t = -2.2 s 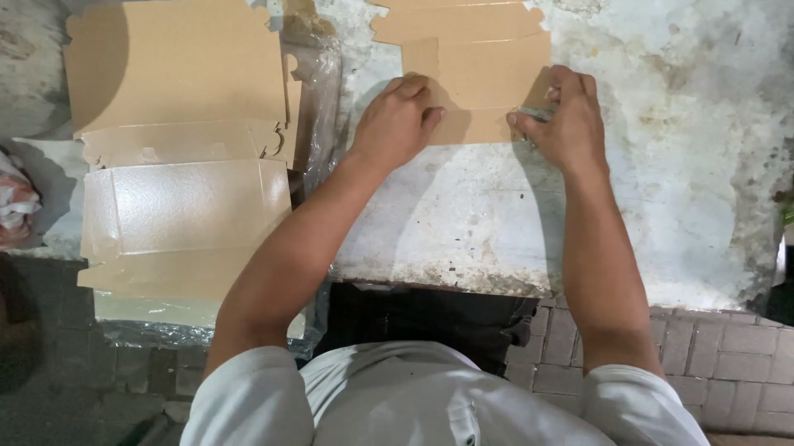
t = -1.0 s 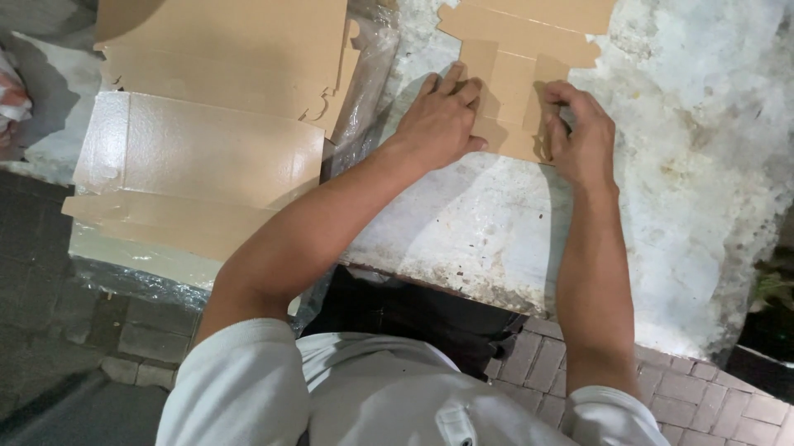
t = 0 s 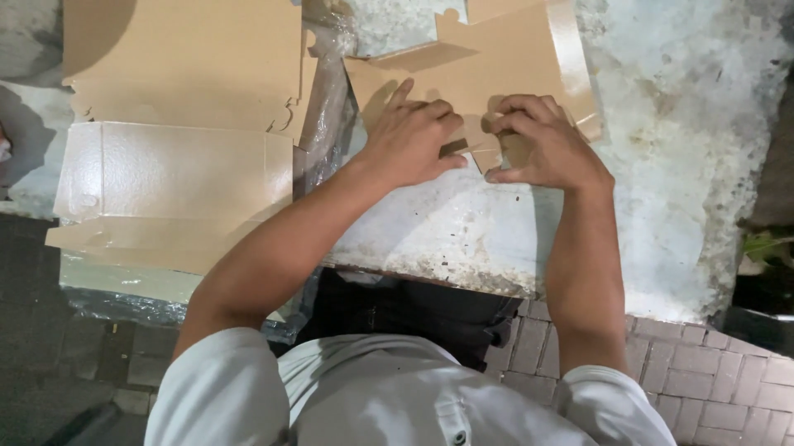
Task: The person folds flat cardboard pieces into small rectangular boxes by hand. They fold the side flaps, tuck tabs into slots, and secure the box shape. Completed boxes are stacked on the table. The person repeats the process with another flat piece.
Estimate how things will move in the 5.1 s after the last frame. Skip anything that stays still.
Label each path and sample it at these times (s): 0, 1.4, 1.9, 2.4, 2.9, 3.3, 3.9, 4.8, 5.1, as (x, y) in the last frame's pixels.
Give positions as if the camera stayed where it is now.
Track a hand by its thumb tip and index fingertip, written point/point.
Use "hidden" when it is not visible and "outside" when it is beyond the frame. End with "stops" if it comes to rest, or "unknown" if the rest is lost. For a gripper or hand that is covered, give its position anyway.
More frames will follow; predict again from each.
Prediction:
brown cardboard box blank: (478, 84) (473, 83) (506, 138) (509, 140) (509, 139) (509, 142) (501, 98) (497, 105) (499, 109)
left hand: (465, 165)/(455, 131) (430, 152)/(479, 149) (457, 183)/(492, 211) (466, 193)/(508, 196) (465, 193)/(508, 198) (468, 197)/(498, 200) (411, 126)/(475, 80) (457, 179)/(469, 157) (448, 148)/(456, 157)
right hand: (492, 182)/(489, 130) (493, 142)/(502, 95) (541, 95)/(547, 59) (536, 93)/(510, 66) (544, 105)/(517, 90) (540, 119)/(515, 113) (635, 102)/(628, 84) (501, 229)/(512, 191) (521, 222)/(518, 203)

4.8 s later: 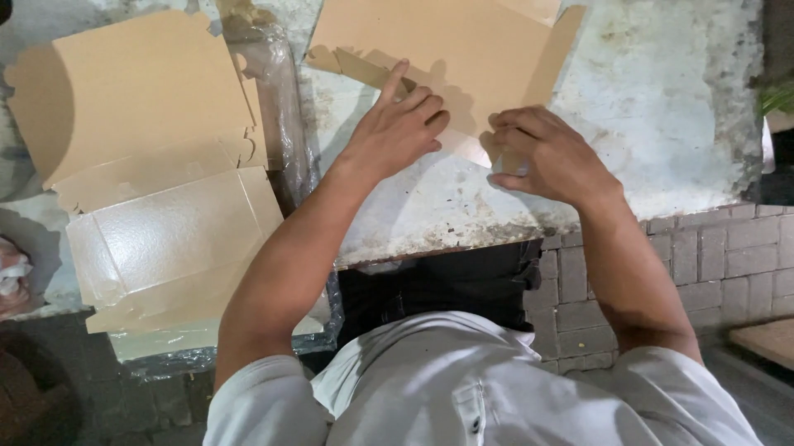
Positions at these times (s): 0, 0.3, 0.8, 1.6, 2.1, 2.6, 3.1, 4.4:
brown cardboard box blank: (447, 56) (450, 59) (434, 58) (428, 61) (429, 67) (428, 66) (424, 64) (450, 38)
left hand: (434, 145)/(438, 118) (414, 117)/(425, 123) (413, 117)/(421, 126) (449, 136)/(434, 132) (456, 144)/(453, 69) (442, 135)/(435, 62) (438, 136)/(468, 104) (419, 109)/(428, 112)
right hand: (493, 179)/(491, 138) (511, 165)/(501, 147) (488, 162)/(485, 157) (467, 142)/(503, 126) (489, 142)/(514, 126) (512, 146)/(526, 124) (496, 26)/outside (507, 128)/(505, 114)

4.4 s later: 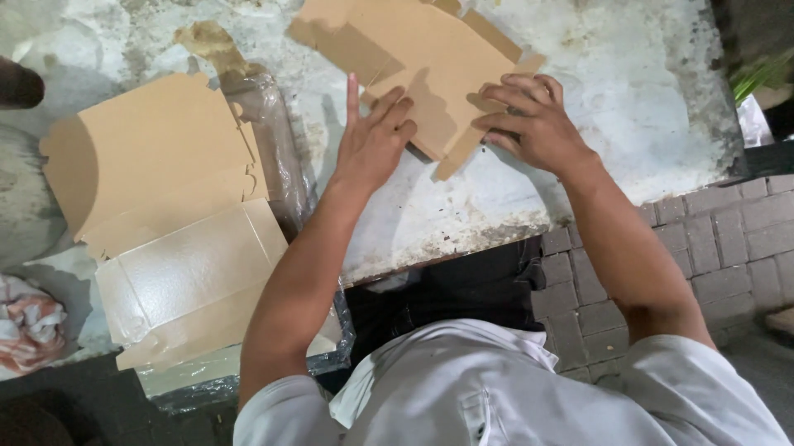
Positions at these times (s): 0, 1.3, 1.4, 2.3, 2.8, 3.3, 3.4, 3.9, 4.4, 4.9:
brown cardboard box blank: (416, 64) (365, 34) (361, 35) (353, 29) (335, 40) (327, 44) (333, 42) (343, 39) (408, 18) (390, 23)
left hand: (397, 131)/(405, 132) (406, 145)/(415, 123) (411, 127)/(404, 129) (386, 95)/(393, 91) (390, 97)/(394, 86) (389, 98)/(396, 98) (388, 97)/(393, 101) (371, 90)/(368, 90) (353, 73)/(346, 63) (347, 80)/(337, 101)
right hand: (481, 137)/(476, 124) (413, 96)/(420, 110) (414, 94)/(416, 104) (406, 90)/(417, 98) (403, 93)/(413, 98) (396, 102)/(403, 97) (395, 103)/(402, 101) (403, 91)/(413, 86) (476, 48)/(479, 28) (405, 88)/(419, 57)

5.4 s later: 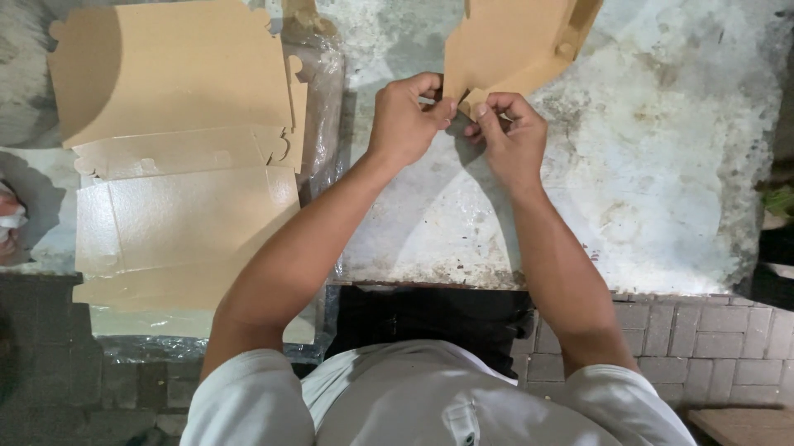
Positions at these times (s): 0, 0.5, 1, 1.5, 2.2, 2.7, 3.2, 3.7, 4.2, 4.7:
brown cardboard box blank: (515, 37) (504, 36) (500, 38) (506, 41) (506, 38) (475, 32) (473, 33) (433, 39) (428, 38) (426, 37)
left hand: (454, 100)/(459, 93) (452, 102)/(445, 104) (453, 103)/(445, 104) (463, 110)/(454, 112) (460, 112)/(459, 115) (455, 115)/(444, 110) (437, 121)/(465, 109) (443, 125)/(447, 133) (457, 126)/(446, 141) (462, 127)/(447, 140)
right hand: (481, 104)/(481, 109) (475, 107)/(476, 92) (466, 114)/(465, 100) (466, 117)/(468, 101) (460, 127)/(462, 105) (456, 135)/(453, 113) (463, 134)/(468, 126) stops

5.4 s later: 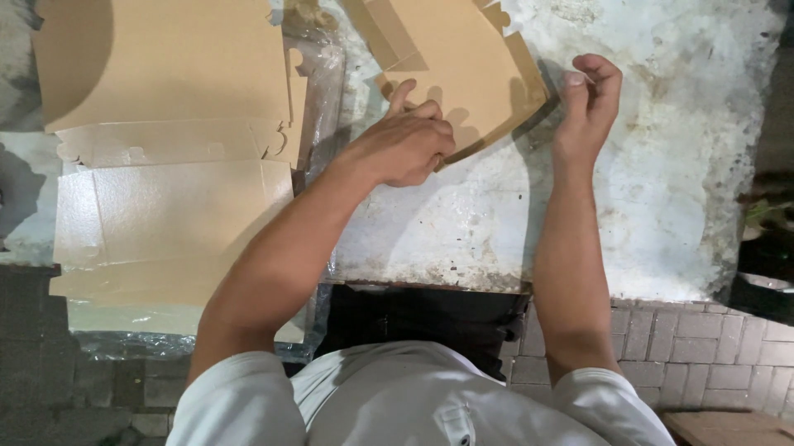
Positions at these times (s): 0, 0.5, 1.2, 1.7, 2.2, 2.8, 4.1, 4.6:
brown cardboard box blank: (449, 64) (452, 69) (455, 72) (454, 67) (526, 45) (527, 65) (539, 102) (541, 107)
left hand: (437, 158)/(429, 174) (423, 141)/(422, 150) (372, 104)/(383, 69) (470, 171)/(458, 138) (483, 123)/(472, 94) (489, 130)/(485, 89) (465, 113)/(469, 76) (487, 138)/(509, 111)
right hand: (577, 77)/(583, 63) (531, 91)/(528, 75) (534, 85)/(535, 77) (519, 84)/(522, 87) (570, 76)/(570, 90) (500, 124)/(501, 118) (519, 106)/(519, 86) (541, 117)/(529, 85)

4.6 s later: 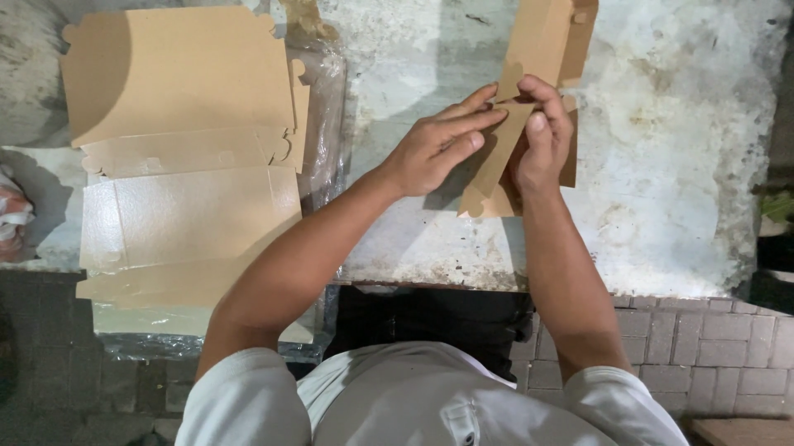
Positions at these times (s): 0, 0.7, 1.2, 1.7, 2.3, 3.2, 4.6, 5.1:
brown cardboard box blank: (533, 105) (498, 106) (516, 112) (556, 65) outside outside outside outside
left hand: (482, 137)/(503, 111) (451, 99)/(460, 74) (471, 123)/(482, 111) (486, 103)/(503, 87) outside outside/(452, 36) (441, 47)/(442, 58) (441, 56)/(440, 59)
right hand: (534, 115)/(522, 84) (462, 134)/(478, 138) (485, 129)/(489, 129) (503, 94)/(503, 81) (506, 53)/outside (507, 54)/(482, 60) (531, 15)/(512, 25) (523, 7)/(515, 37)

